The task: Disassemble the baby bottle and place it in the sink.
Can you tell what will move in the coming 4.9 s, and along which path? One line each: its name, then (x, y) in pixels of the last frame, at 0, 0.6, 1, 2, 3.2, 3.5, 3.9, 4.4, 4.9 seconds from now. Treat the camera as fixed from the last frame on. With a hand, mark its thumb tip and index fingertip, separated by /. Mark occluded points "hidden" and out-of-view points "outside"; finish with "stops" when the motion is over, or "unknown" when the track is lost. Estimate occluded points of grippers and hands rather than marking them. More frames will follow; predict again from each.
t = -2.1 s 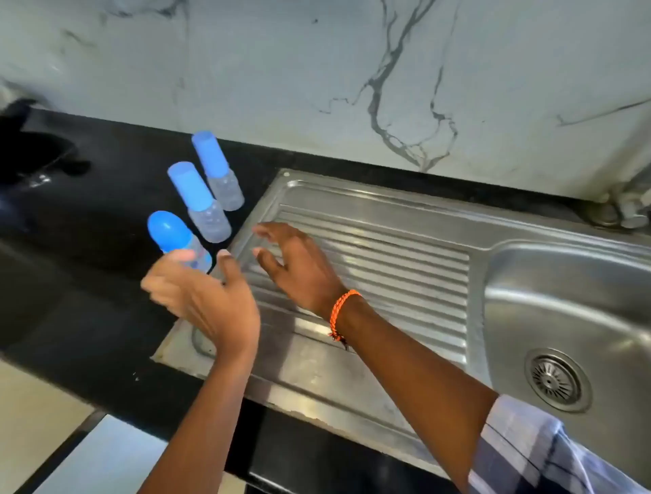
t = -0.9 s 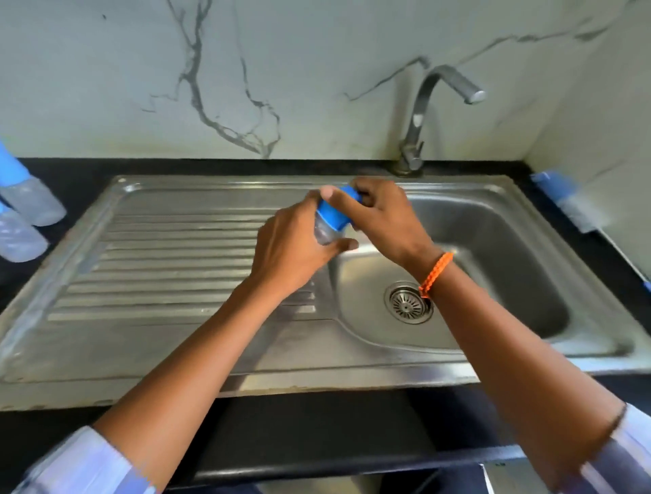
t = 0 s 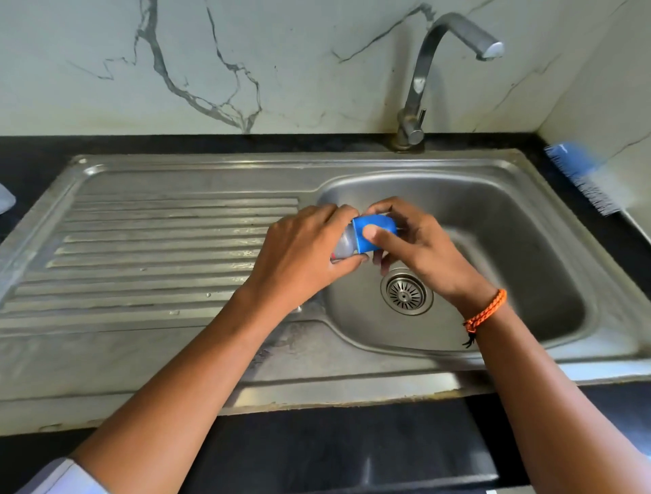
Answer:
small clear baby bottle with cartoon print: (341, 245) (310, 246) (308, 223) (332, 243) (330, 242) (340, 235) (357, 314) (363, 312) (363, 312)
dark blue domed bottle cap: (378, 230) (394, 209) (381, 295) (389, 315) stops
bright blue screw ring: (359, 235) (339, 225) (330, 209) (359, 239) (360, 241) (406, 202) (405, 222) (394, 233) (355, 228)
clear silicone nipple: hidden (358, 215) (344, 194) (379, 229) (415, 210) (425, 205) (419, 224) (411, 233) (363, 211)
left hand: (364, 255)/(351, 219) (352, 241)/(359, 221) (348, 218)/(334, 196) (367, 274)/(341, 227) (358, 271)/(343, 234) (360, 256)/(345, 242) (340, 321)/(361, 298) (350, 303)/(368, 273) (344, 218)/(357, 224)
right hand: (366, 233)/(368, 222) (376, 222)/(375, 199) (382, 306)/(383, 287) (355, 221)/(361, 236) (357, 223)/(357, 236) (399, 215)/(402, 187) (397, 234)/(399, 209) (388, 247)/(400, 219) (355, 234)/(378, 205)

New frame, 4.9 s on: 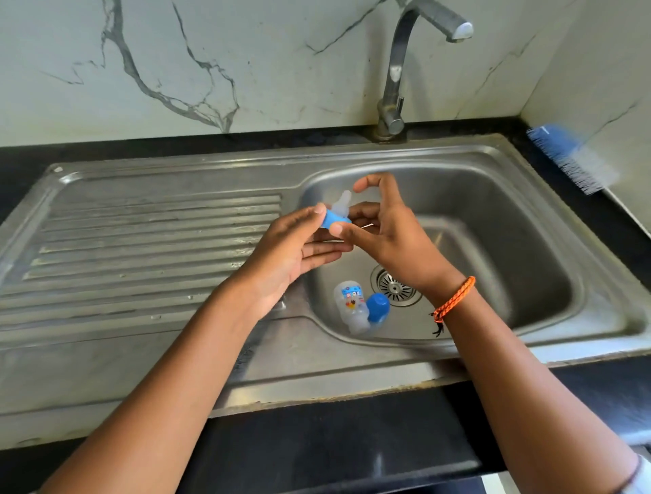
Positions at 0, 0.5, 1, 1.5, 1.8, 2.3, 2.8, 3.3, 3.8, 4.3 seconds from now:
bright blue screw ring: (335, 220) (327, 216) (321, 216) (324, 206) (362, 180) (372, 224) (388, 279) (387, 287) (376, 302) (376, 302)
clear silicone nipple: (343, 203) (320, 198) (320, 211) (321, 223) (313, 213) (344, 202) (369, 260) (367, 280) (357, 298) (357, 298)
left hand: (324, 211)/(338, 217) (312, 211)/(326, 204) (309, 207)/(320, 196) (320, 220)/(327, 213) (308, 225)/(317, 208) (327, 196)/(356, 188) (362, 263)/(369, 261) (372, 283)/(372, 270) (364, 288)/(368, 277) (347, 216)/(354, 212)
right hand: (335, 227)/(357, 196) (320, 230)/(326, 204) (318, 230)/(320, 222) (330, 212)/(335, 210) (367, 188)/(370, 161) (375, 226)/(369, 215) (386, 279)/(386, 265) (386, 294)/(387, 275) (397, 288)/(389, 291) (358, 228)/(351, 235)

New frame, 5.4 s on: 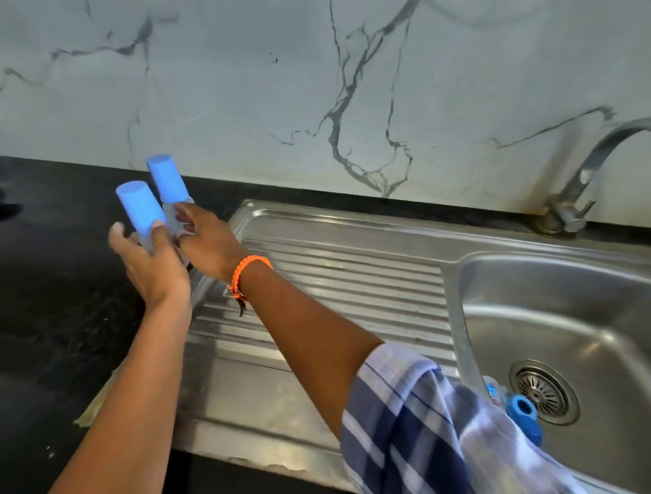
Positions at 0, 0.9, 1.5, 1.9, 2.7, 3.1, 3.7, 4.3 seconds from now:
plain translucent baby bottle: (158, 245) (390, 256) (477, 305) (477, 297) (470, 294) (509, 279) (517, 289) (540, 301)
light blue cylindrical bottle cap: (138, 204) (441, 232) (551, 310) (567, 304) (541, 297) (581, 288) (536, 340) (547, 344)
light blue screw ring: (151, 226) (402, 239) (489, 299) (488, 286) (480, 283) (516, 267) (529, 280) (564, 305)
clear silicone nipple: hidden hidden hidden (507, 283) (496, 281) (536, 261) (551, 274) hidden
left hand: (156, 225)/(122, 222) (401, 259)/(406, 216) (486, 318)/(521, 270) (482, 304)/(502, 256) (472, 299)/(482, 252) (519, 287)/(509, 242) (537, 301)/(525, 259) (558, 320)/(547, 282)
right hand: (181, 238)/(182, 211) (430, 238)/(413, 238) (510, 312)/(502, 287) (519, 295)/(517, 274) (503, 288)/(514, 274) (554, 283)/(556, 275) (541, 352)/(530, 315) (567, 286)/(553, 308)

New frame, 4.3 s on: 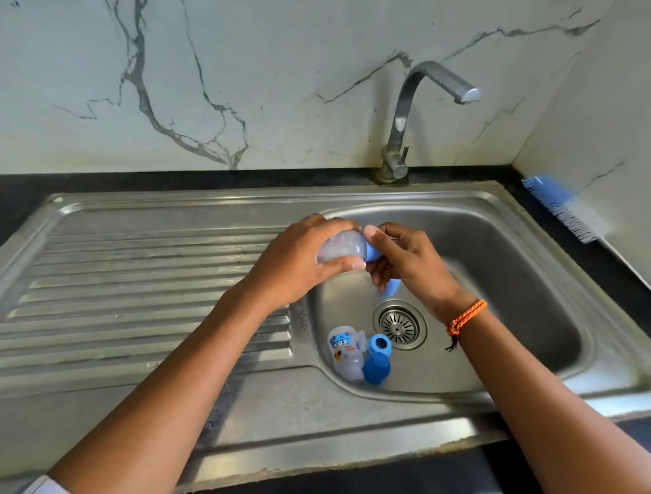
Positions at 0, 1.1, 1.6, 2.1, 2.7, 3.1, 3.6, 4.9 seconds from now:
plain translucent baby bottle: (341, 249) (331, 257) (367, 252) (377, 263) (366, 271) stops
light blue screw ring: (371, 247) (367, 249) (435, 220) (422, 232) (369, 238) (356, 235) (353, 222) (357, 240)
clear silicone nipple: hidden (391, 244) (452, 227) (437, 234) (386, 223) (364, 215) (352, 203) (342, 249)
left hand: (362, 263)/(357, 229) (351, 235)/(347, 257) (364, 260)/(356, 253) (367, 267)/(367, 253) (360, 224)/(369, 225) (346, 219)/(358, 228) (339, 211)/(356, 210) (338, 247)/(345, 237)
right hand: (370, 229)/(368, 252) (364, 238)/(356, 235) (423, 220)/(431, 209) (410, 230)/(422, 223) (359, 248)/(375, 220) (344, 243)/(374, 208) (345, 229)/(351, 213) (354, 255)/(356, 245)

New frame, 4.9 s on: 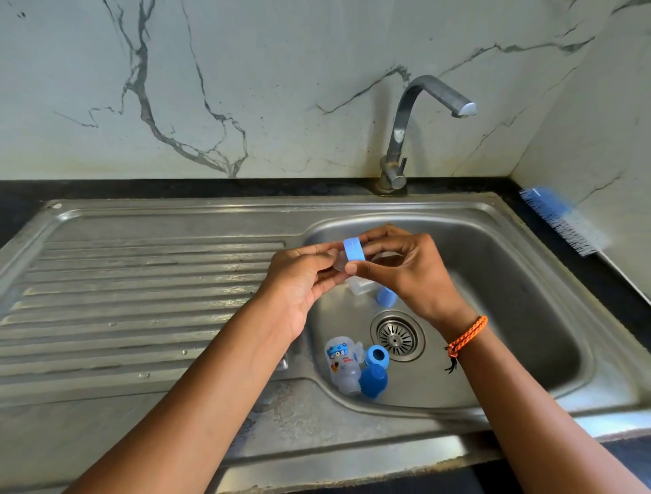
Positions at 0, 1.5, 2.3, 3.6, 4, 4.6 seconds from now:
light blue screw ring: (354, 251) (408, 286) (401, 289) stops
clear silicone nipple: (339, 260) (380, 302) hidden (364, 290) stops
left hand: (335, 258)/(343, 248) (380, 298)/(382, 298) (367, 286)/(369, 282) (182, 240)/(200, 236) outside outside
right hand: (351, 266)/(353, 255) (409, 282)/(412, 274) (414, 285)/(416, 287) (190, 230)/(196, 225) (14, 247)/(16, 231) outside

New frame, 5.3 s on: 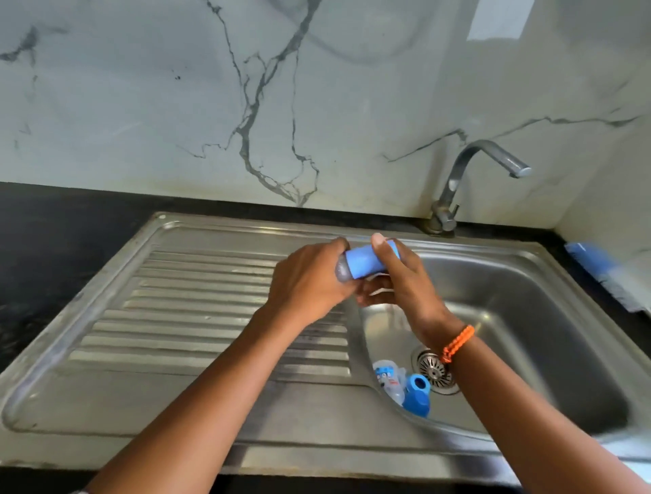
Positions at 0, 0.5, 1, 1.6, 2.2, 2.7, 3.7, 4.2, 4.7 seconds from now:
plain translucent baby bottle: (343, 269) (398, 302) (391, 286) (437, 302) (437, 307) (444, 305) (426, 291) (421, 294) (434, 265)
light blue cylindrical bottle cap: (377, 257) (448, 296) (463, 282) (492, 367) (503, 374) stops
light blue screw ring: (355, 264) (421, 301) (415, 280) (459, 295) (463, 307) (479, 311) (464, 291) (473, 284) (460, 287)
clear silicone nipple: hidden hidden (428, 273) (470, 288) (477, 302) hidden hidden (489, 284) (471, 280)
left hand: (364, 280)/(339, 264) (427, 322)/(407, 301) (425, 296)/(416, 276) (457, 318)/(445, 292) (456, 330)/(448, 300) (471, 310)/(446, 302) (422, 258)/(419, 285) (424, 261)/(416, 289) (439, 247)/(454, 270)
right hand: (374, 235)/(362, 259) (437, 297)/(428, 288) (451, 289)/(446, 269) (497, 379)/(486, 358) (483, 279)/(473, 294) (466, 283)/(455, 315) (471, 273)/(454, 282) (469, 289)/(464, 272) (448, 300)/(462, 270)

